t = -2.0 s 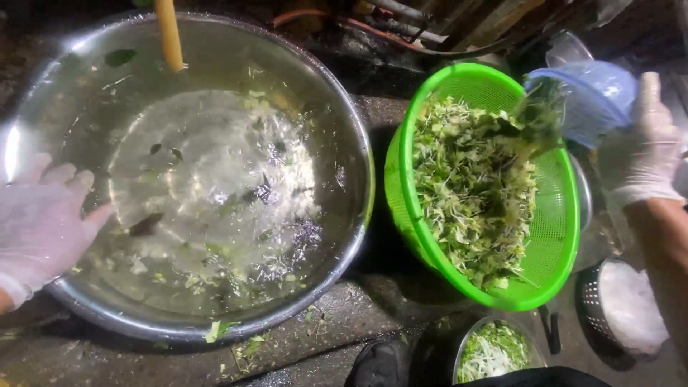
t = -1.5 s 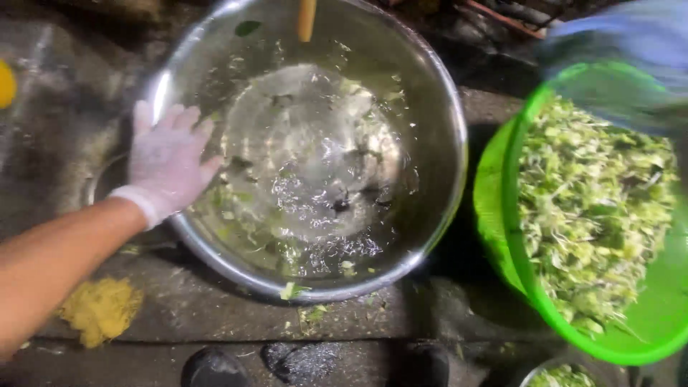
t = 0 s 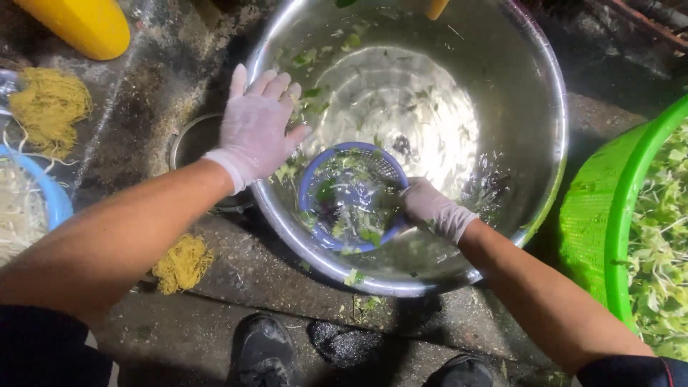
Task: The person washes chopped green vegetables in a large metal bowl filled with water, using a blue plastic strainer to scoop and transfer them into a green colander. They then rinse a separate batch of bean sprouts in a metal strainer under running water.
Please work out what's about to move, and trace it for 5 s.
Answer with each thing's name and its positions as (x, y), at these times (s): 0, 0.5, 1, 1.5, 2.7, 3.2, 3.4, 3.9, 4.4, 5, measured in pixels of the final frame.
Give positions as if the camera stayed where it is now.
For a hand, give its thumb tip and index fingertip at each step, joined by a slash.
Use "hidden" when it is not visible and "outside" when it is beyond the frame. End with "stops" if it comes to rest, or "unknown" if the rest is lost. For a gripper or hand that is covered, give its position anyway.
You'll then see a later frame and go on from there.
small blue plastic strainer: (354, 198) (481, 92) (392, 53) (328, 141) (434, 163) (381, 190) (407, 176) (499, 71) (378, 94) (339, 184)
left hand: (313, 126)/(297, 85) (310, 119)/(286, 62) (311, 116)/(285, 62) (310, 115)/(289, 66) (350, 305)/(351, 286) (364, 244)/(357, 252) (363, 202)/(413, 164) (300, 100)/(266, 43) (286, 82)/(263, 38) (287, 83)/(265, 35)
right hand: (381, 201)/(376, 189) (501, 122)/(506, 110) (429, 73)/(423, 57) (351, 148)/(350, 148) (462, 174)/(461, 157) (401, 197)/(400, 187) (417, 187)/(418, 171) (529, 93)/(526, 63) (409, 105)/(406, 106) (369, 180)/(364, 167)

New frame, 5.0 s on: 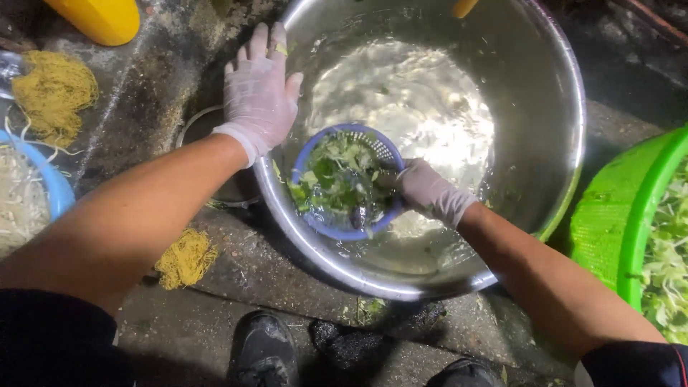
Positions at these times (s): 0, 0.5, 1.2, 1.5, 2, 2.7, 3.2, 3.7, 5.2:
small blue plastic strainer: (347, 182) (478, 146) (400, 214) (373, 196) (485, 78) (339, 162) (439, 198) (496, 158) (453, 70)
left hand: (298, 75)/(278, 25) (307, 95)/(288, 40) (316, 115)/(304, 64) (307, 96)/(284, 36) (285, 65)/(272, 29) (300, 76)/(277, 31) (331, 229)/(310, 224) (349, 143)/(331, 126) (297, 73)/(276, 27)
right hand: (378, 179)/(373, 165) (511, 153)/(510, 150) (435, 212)/(425, 209) (403, 201)/(396, 187) (500, 106)/(508, 99) (374, 159)/(367, 160) (473, 197)/(465, 194) (543, 164)/(537, 135) (469, 82)/(473, 86)

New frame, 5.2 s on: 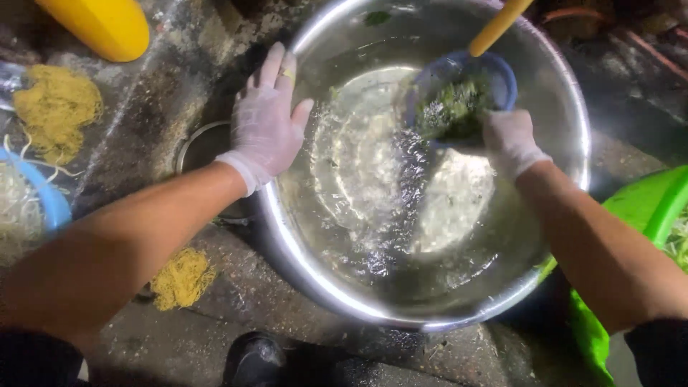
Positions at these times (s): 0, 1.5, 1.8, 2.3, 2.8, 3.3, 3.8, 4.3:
small blue plastic strainer: (461, 100) (515, 266) (546, 286) (554, 304) (546, 308) (539, 271) (480, 106) (351, 117)
left hand: (308, 100)/(290, 54) (336, 82)/(363, 55) (297, 103)/(326, 82) (312, 82)/(344, 61) (315, 87)/(359, 60) (309, 127)/(304, 136) (295, 96)/(287, 47) (282, 93)/(285, 47)
right hand: (477, 112)/(480, 116) (560, 275)/(541, 273) (591, 296)/(572, 290) (597, 323)/(575, 312) (592, 323)/(576, 305) (582, 291)/(567, 294) (501, 115)/(503, 116) (378, 125)/(381, 118)

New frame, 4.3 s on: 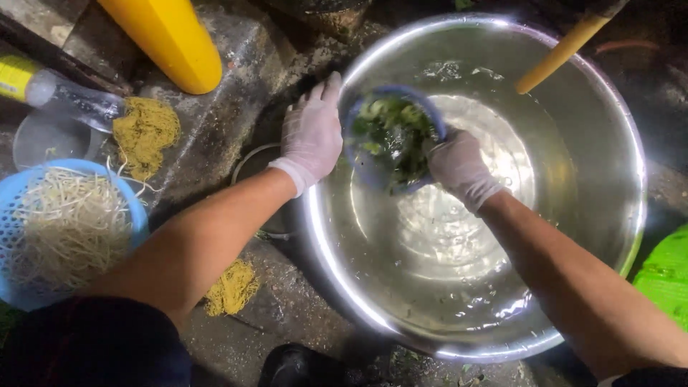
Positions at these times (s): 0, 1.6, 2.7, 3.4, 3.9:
small blue plastic strainer: (394, 139) (500, 265) outside outside outside
left hand: (331, 115)/(337, 75) (344, 125)/(347, 91) outside outside outside
right hand: (421, 147)/(424, 140) (543, 255)/(548, 271) outside outside outside

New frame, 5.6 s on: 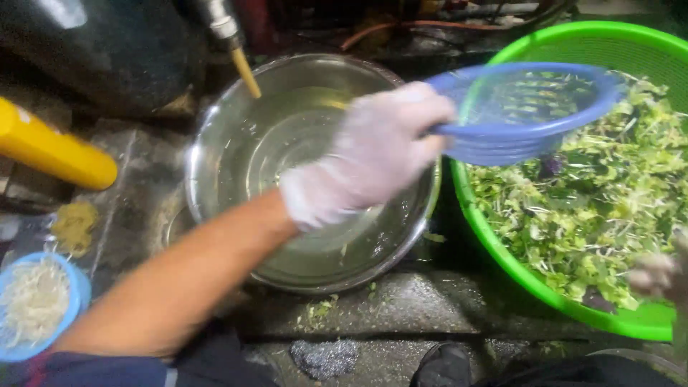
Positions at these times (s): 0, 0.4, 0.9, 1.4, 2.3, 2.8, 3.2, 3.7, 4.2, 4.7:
small blue plastic strainer: (518, 111) (331, 131) (275, 139) (316, 126) (387, 98) (572, 155) outside outside outside outside
left hand: (444, 133)/(455, 134) (283, 156)/(286, 164) (231, 157)/(231, 118) (201, 157)/(179, 174) (260, 205)/(252, 219) (304, 219)/(288, 228) (295, 216)/(294, 201) (397, 304)/(393, 285) outside outside/(486, 386)

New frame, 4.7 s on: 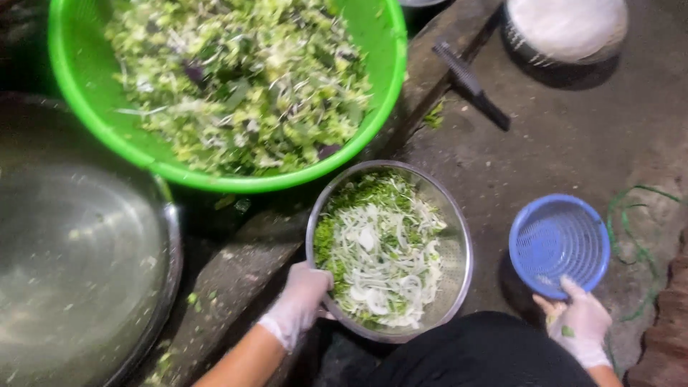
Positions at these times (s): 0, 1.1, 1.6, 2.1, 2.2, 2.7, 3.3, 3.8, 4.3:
small blue plastic strainer: (559, 246) (279, 243) (233, 248) stops
metal strainer of chopped herbs and white shreds: (389, 252) (49, 364) outside (32, 234) (67, 217) (96, 191) (25, 261) (42, 254) (46, 251)
left hand: (327, 289)/(337, 272) outside (19, 362)/(19, 334) (93, 306)/(101, 293) (125, 287)/(137, 276) (147, 262)/(145, 259) (80, 320)/(98, 325) (101, 316)/(112, 323) (111, 309)/(121, 312)
right hand: (564, 283)/(567, 283) (335, 225)/(335, 231) (374, 209)/(379, 216) (253, 135)/(253, 110) (132, 193)/(113, 150) outside outside (32, 277)/outside (38, 264)/(3, 248)

